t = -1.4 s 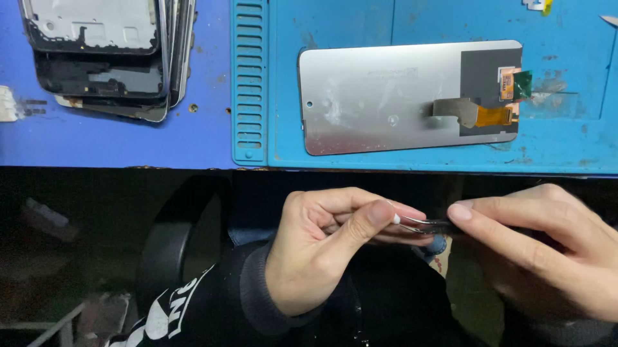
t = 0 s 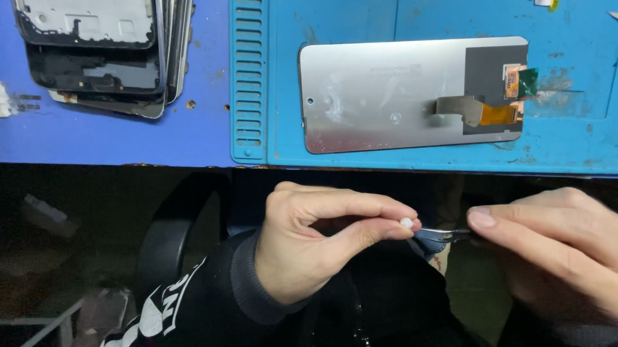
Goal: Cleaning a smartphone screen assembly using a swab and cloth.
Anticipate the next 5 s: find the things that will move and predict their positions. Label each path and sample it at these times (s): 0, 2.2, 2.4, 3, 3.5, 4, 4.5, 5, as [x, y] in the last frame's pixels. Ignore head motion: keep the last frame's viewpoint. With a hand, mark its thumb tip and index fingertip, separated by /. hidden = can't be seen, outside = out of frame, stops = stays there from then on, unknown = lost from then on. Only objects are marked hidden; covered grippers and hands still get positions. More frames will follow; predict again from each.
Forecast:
smartphone screen assembly: [413, 95] [419, 142] [401, 142] [432, 159] [434, 184] [520, 213] [520, 219] [463, 214]
metal tweezers: [483, 233] outside outside outside outside outside outside [573, 157]
small white cotton swab: [407, 223] [574, 140] [574, 138] [566, 131] [580, 124] [599, 122] [577, 129] [504, 155]
left hand: [401, 228]/[407, 216] [381, 196]/[333, 86] [372, 201]/[314, 100] [317, 269]/[421, 88] [326, 247]/[313, 158] [451, 257]/[472, 262] [509, 240]/[531, 230] [463, 208]/[508, 226]
right hand: [486, 252]/[475, 219] outside/[616, 147] outside [616, 144]/outside outside outside outside [566, 167]/[579, 147]

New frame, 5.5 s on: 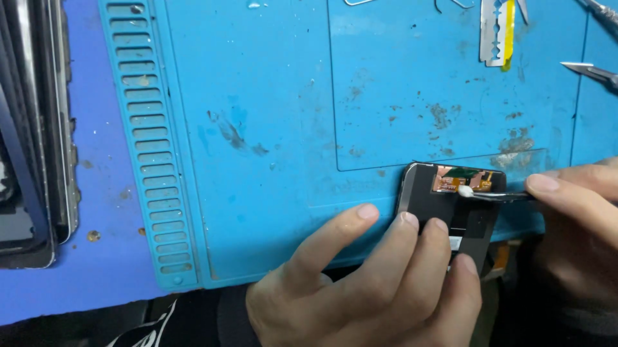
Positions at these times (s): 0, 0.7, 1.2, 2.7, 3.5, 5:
metal tweezers: [533, 197] [519, 192] [520, 187] [511, 189] [507, 188] [527, 194]
small white cotton swab: [465, 192] [454, 185] [457, 184] [449, 185] [446, 184] [462, 191]
left hand: [449, 250]/[469, 266] [426, 228]/[454, 251] [429, 230]/[448, 251] [432, 229]/[446, 244] [428, 230]/[445, 246] [427, 232]/[445, 250]
right hand: [534, 225]/[536, 179] [505, 216]/[525, 177] [528, 223]/[517, 169] [524, 227]/[507, 177] [523, 216]/[497, 170] [532, 224]/[522, 175]

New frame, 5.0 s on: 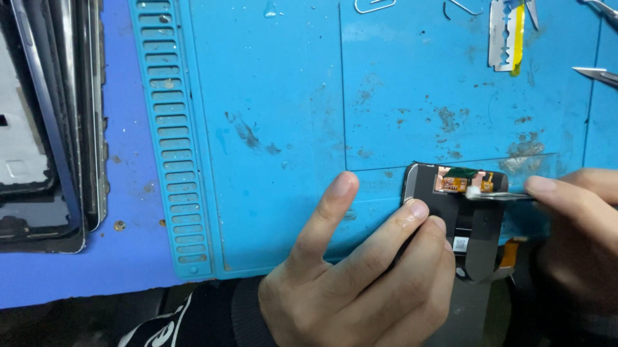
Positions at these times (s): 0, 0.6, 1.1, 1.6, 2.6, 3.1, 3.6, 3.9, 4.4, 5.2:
metal tweezers: [539, 197] [537, 192] [529, 192] [558, 193] [555, 193] [547, 191] [526, 197] [528, 191] [518, 190] [513, 193]
small white cotton swab: [472, 193] [471, 187] [464, 188] [493, 190] [490, 190] [483, 191] [462, 197] [463, 191] [455, 188] [449, 190]
right hand: [544, 227]/[534, 178] [540, 221]/[527, 171] [531, 227]/[514, 173] [562, 224]/[551, 175] [557, 216]/[545, 174] [554, 210]/[539, 173] [543, 217]/[512, 184] [544, 221]/[515, 176] [530, 210]/[508, 177] [527, 213]/[502, 177]

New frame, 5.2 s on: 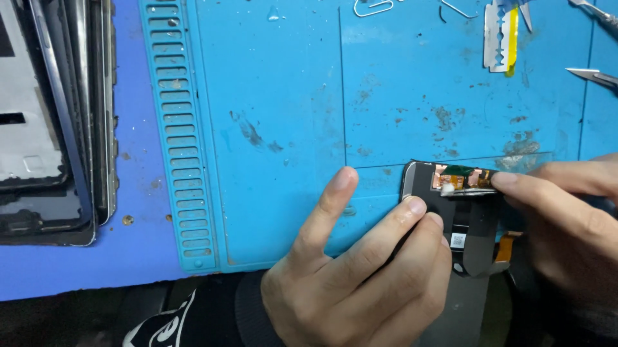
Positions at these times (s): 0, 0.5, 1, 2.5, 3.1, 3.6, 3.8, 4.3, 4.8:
metal tweezers: [510, 191] [513, 184] [522, 181] [539, 196] [529, 193] [524, 186] [525, 183] [542, 190] [558, 185]
small white cotton swab: [447, 189] [450, 182] [459, 179] [475, 194] [467, 192] [461, 185] [462, 182] [478, 188] [493, 184]
right hand: [524, 211]/[499, 175] [523, 193]/[508, 172] [539, 206]/[513, 166] [528, 230]/[517, 180] [540, 215]/[512, 178] [530, 194]/[514, 174] [535, 198]/[521, 172] [549, 204]/[535, 172] [561, 200]/[551, 168]

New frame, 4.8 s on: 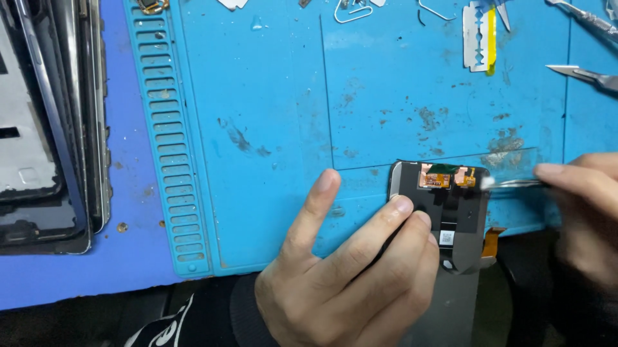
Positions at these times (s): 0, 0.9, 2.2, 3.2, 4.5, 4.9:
metal tweezers: [550, 181] [520, 175] [530, 193] [542, 184] [534, 183] [527, 192]
small white cotton swab: [487, 182] [460, 177] [469, 195] [480, 186] [474, 185] [466, 194]
right hand: [555, 197]/[542, 165] [525, 187]/[514, 165] [541, 211]/[511, 180] [551, 203]/[523, 171] [542, 199]/[532, 169] [535, 200]/[516, 181]

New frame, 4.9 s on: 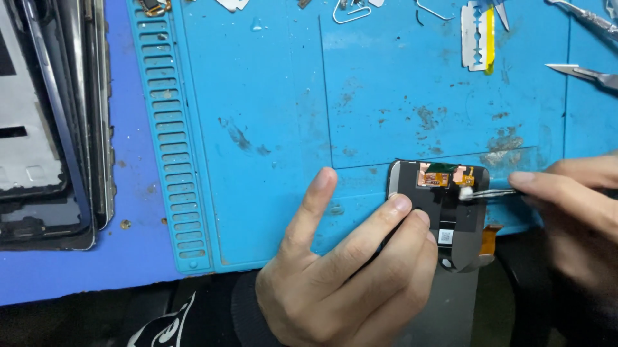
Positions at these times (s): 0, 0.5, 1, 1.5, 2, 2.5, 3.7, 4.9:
smartphone screen assembly: [433, 263] [438, 279] [400, 334] [464, 257] [457, 173] [412, 175] [396, 168] [397, 170]
metal tweezers: [526, 190] [573, 162] [603, 163] outside outside [573, 161] [552, 151] [533, 174]
small white cotton swab: [465, 193] [510, 158] [533, 153] outside outside [501, 158] [487, 146] [469, 174]
left hand: [424, 239]/[435, 247] [433, 239]/[445, 252] [414, 316]/outside [565, 237]/outside [456, 245]/outside [398, 245]/[371, 37] [425, 228]/[383, 63] [424, 230]/[384, 57]
right hand: [534, 198]/[515, 179] [574, 170]/[563, 149] [592, 162]/[598, 143] outside outside [580, 175]/[581, 149] [584, 172]/[557, 143] [575, 191]/[531, 167]

